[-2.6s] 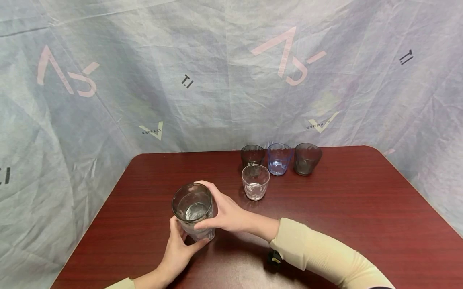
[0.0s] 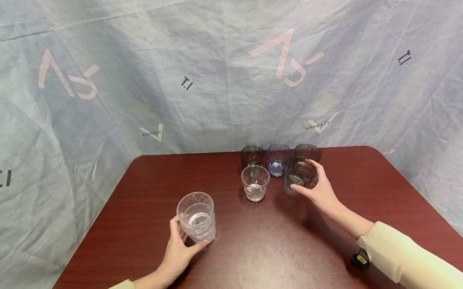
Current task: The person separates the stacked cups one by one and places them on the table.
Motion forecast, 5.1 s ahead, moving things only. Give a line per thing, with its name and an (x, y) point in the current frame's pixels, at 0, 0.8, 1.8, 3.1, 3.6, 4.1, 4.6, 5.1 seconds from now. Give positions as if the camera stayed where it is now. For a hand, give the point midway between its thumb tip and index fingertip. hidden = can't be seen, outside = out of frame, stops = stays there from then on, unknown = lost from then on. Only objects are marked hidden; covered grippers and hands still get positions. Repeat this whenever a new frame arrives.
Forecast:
smoky gray cup: (300, 176) (288, 182) stops
clear cup: (196, 214) (196, 214) (196, 214) (196, 214) (195, 214) (195, 214) (202, 198) (224, 181)
right hand: (300, 173) (291, 178) (276, 168) (204, 208) (199, 212) (200, 212) (205, 197) (228, 178)

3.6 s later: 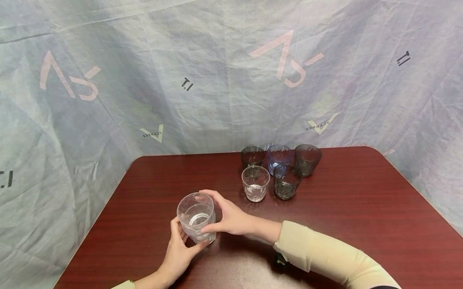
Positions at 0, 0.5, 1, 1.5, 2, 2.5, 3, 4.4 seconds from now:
clear cup: (196, 214) (196, 214) (202, 198) (225, 181) (253, 171) (288, 167) (315, 169) (318, 180)
right hand: (200, 213) (201, 213) (206, 197) (229, 179) (257, 169) (293, 164) (321, 167) (325, 178)

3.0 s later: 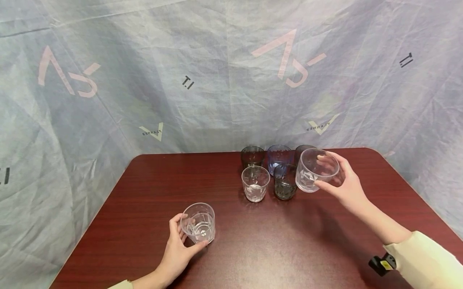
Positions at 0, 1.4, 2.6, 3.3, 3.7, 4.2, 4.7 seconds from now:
clear cup: (315, 170) (319, 181) stops
clear cup: (199, 222) (199, 223) (204, 208) (240, 205) (258, 210) (262, 214) (260, 215)
left hand: (197, 229) (197, 229) (203, 214) (238, 209) (254, 213) (258, 216) (257, 217)
right hand: (323, 168) (325, 179) stops

